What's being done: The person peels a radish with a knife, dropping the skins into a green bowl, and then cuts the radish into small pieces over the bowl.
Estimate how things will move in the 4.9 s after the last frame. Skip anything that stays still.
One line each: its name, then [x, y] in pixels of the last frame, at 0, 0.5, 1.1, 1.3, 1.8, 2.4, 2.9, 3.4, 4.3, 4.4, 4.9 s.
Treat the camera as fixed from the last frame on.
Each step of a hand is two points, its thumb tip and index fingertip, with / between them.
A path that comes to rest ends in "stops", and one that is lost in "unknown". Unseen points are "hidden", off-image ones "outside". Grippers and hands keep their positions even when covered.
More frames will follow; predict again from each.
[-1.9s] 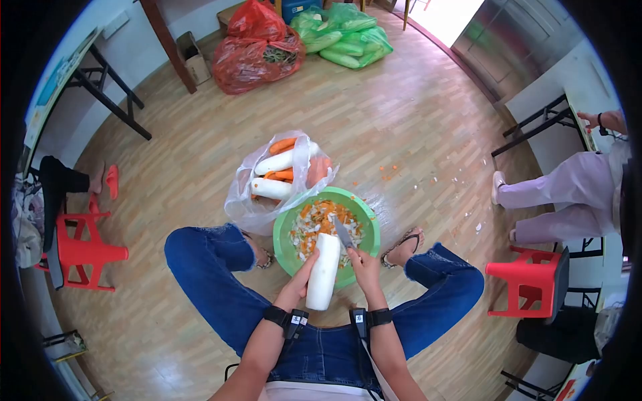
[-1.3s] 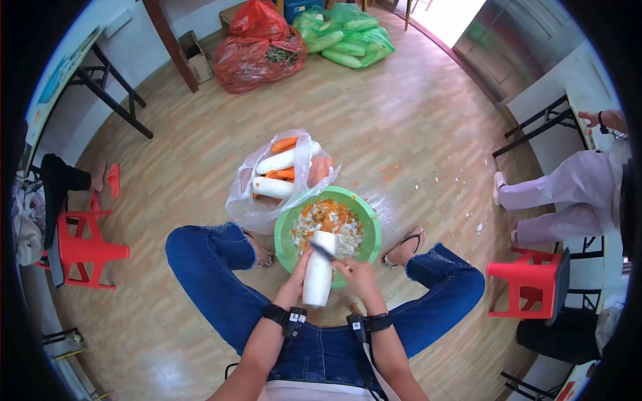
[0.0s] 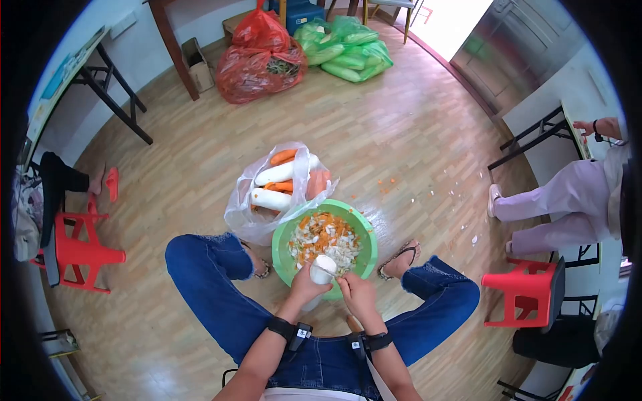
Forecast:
small kitchen knife: [328, 272] [321, 272] [321, 268] [321, 267] [345, 277] [317, 269] [338, 272] [323, 270] [322, 269] [322, 269] [332, 272]
left hand: [332, 286]/[314, 261] [327, 286]/[314, 266] [323, 287]/[306, 267] [324, 288]/[307, 270] [329, 286]/[314, 266] [319, 281]/[305, 261] [323, 279]/[310, 258] [320, 283]/[309, 261] [319, 284]/[310, 264] [319, 284]/[310, 265] [324, 286]/[311, 265]

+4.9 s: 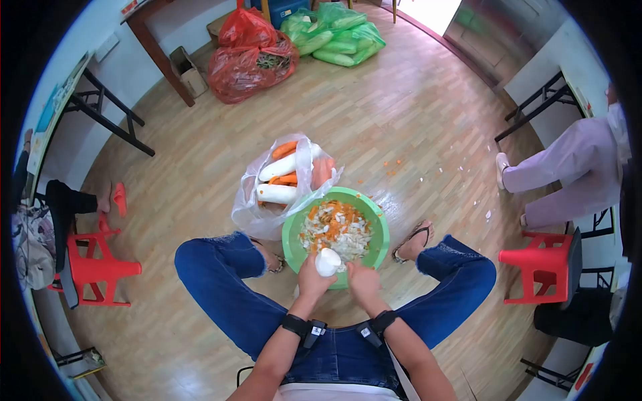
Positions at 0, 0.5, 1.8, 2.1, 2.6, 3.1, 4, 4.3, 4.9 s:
small kitchen knife: [343, 261] [329, 257] [331, 258] [334, 257] [337, 253] [340, 262] [361, 254] [339, 261] [354, 259]
left hand: [335, 276]/[321, 256] [332, 273]/[317, 251] [334, 271]/[318, 251] [337, 270]/[322, 252] [337, 276]/[324, 253] [345, 283]/[339, 263] [347, 280]/[335, 256] [342, 276]/[329, 256] [339, 270]/[325, 250]
right hand: [347, 266]/[356, 269] [341, 270]/[348, 272] [344, 271]/[352, 272] [345, 268]/[353, 270] [349, 266]/[356, 267] [351, 268]/[357, 271] [362, 258]/[367, 264] [349, 271]/[358, 274] [357, 263]/[364, 269]

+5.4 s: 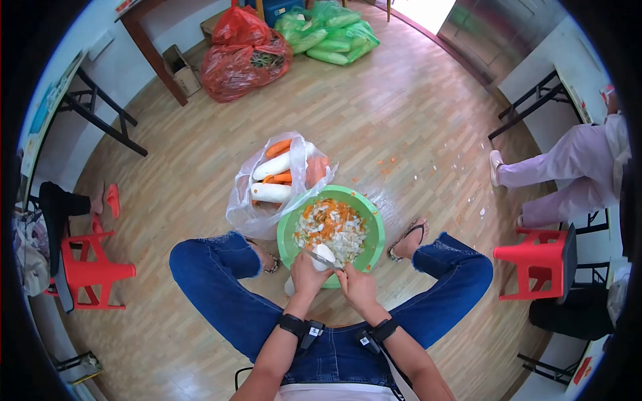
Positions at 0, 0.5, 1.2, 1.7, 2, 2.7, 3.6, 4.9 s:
small kitchen knife: [324, 261] [325, 261] [325, 265] [330, 258] [327, 259] [328, 261] [347, 259] [337, 258]
right hand: [337, 273]/[347, 275] [337, 273]/[347, 275] [336, 275]/[346, 274] [344, 266]/[349, 271] [339, 270]/[347, 274] [340, 270]/[347, 274] [350, 263]/[356, 270] [346, 268]/[353, 274]

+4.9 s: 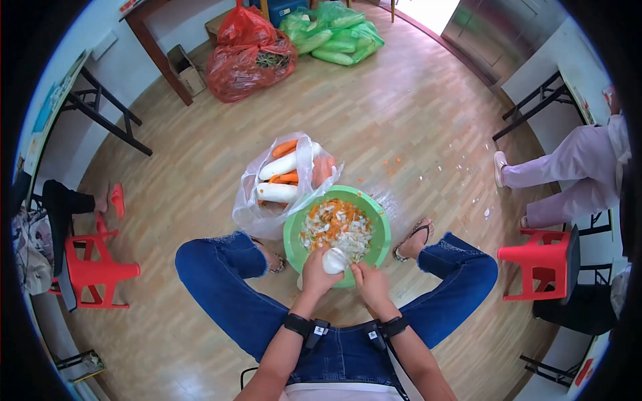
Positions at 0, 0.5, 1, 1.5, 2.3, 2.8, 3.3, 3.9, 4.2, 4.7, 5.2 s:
peeled white radish: [333, 263] [331, 262] [333, 262] [332, 275] [328, 271] [336, 271] [363, 248] [348, 258] [350, 255] [339, 270] [336, 266]
small kitchen knife: [344, 258] [342, 257] [347, 243] [356, 242] [352, 269] [354, 249] [378, 235] [363, 247] [365, 245] [343, 258] [349, 257]
left hand: [343, 273]/[330, 254] [342, 271]/[327, 252] [344, 269]/[327, 248] [314, 247]/[328, 247] [304, 248]/[327, 245] [309, 246]/[330, 244] [331, 259]/[317, 242] [336, 238]/[336, 238] [339, 256]/[342, 255] [328, 257]/[340, 261] [328, 258]/[339, 262]
right hand: [353, 267]/[360, 274] [349, 265]/[359, 270] [359, 259]/[361, 269] [357, 265]/[355, 271] [360, 285]/[363, 290] [350, 270]/[352, 270] [370, 251]/[361, 255] [350, 263]/[350, 265] [354, 259]/[351, 260] [344, 276]/[349, 265] [349, 267]/[352, 265]

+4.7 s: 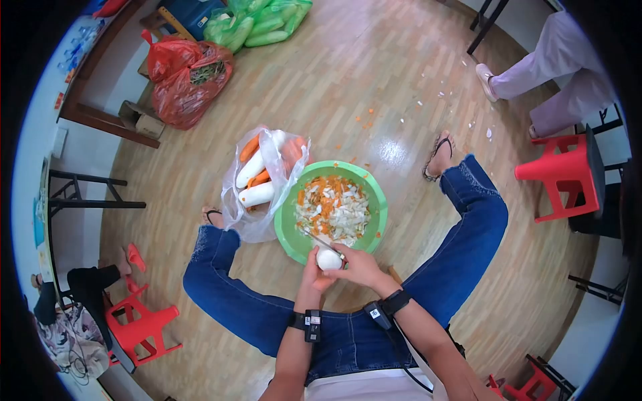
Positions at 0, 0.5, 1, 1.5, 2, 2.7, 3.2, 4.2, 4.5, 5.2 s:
small kitchen knife: [325, 246] [336, 240] [330, 238] [332, 235] [327, 236] [334, 225] [337, 223] [339, 222] [327, 241] [335, 233]
left hand: [316, 246]/[331, 245] [317, 246]/[332, 246] [318, 245]/[337, 248] [320, 248]/[340, 253] [317, 253]/[340, 257] [316, 253]/[339, 254] [321, 254]/[340, 258] [334, 261]/[327, 251] stops
right hand: [330, 265]/[336, 250] [337, 252]/[342, 247] [345, 249]/[346, 247] [346, 243]/[351, 247] [341, 246]/[347, 249] [346, 237]/[350, 239] [348, 235]/[353, 238] [352, 232]/[357, 235] [342, 249]/[350, 250] [346, 243]/[353, 245]

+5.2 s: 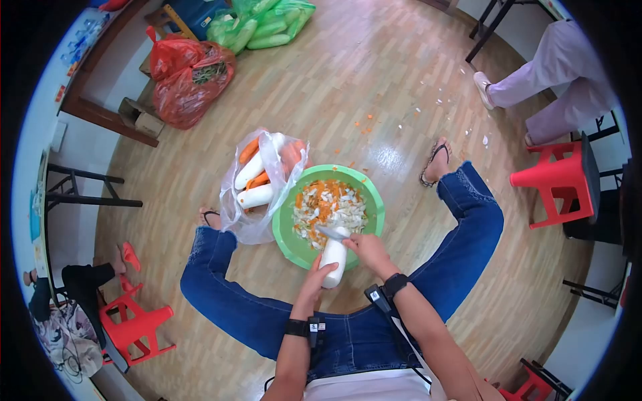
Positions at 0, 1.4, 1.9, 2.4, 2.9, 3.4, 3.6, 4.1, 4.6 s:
peeled white radish: [334, 258] [329, 264] [319, 261] [326, 264] [326, 264] [325, 264] [321, 260] [324, 262] [324, 265]
small kitchen knife: [334, 236] [351, 207] [319, 241] [321, 247] [326, 238] [321, 243] [313, 260] [320, 253] [321, 248]
left hand: [335, 263]/[323, 255] [310, 256]/[336, 246] [299, 246]/[325, 245] [310, 249]/[331, 251] [312, 248]/[334, 250] [310, 248]/[331, 248] [302, 248]/[320, 245] [301, 247]/[329, 246] [306, 249]/[331, 250]
right hand: [345, 245]/[351, 248] [354, 219]/[346, 232] [336, 246]/[342, 250] [334, 252]/[348, 255] [337, 245]/[350, 250] [336, 246]/[347, 252] [325, 266]/[337, 268] [332, 265]/[343, 262] [333, 255]/[346, 258]

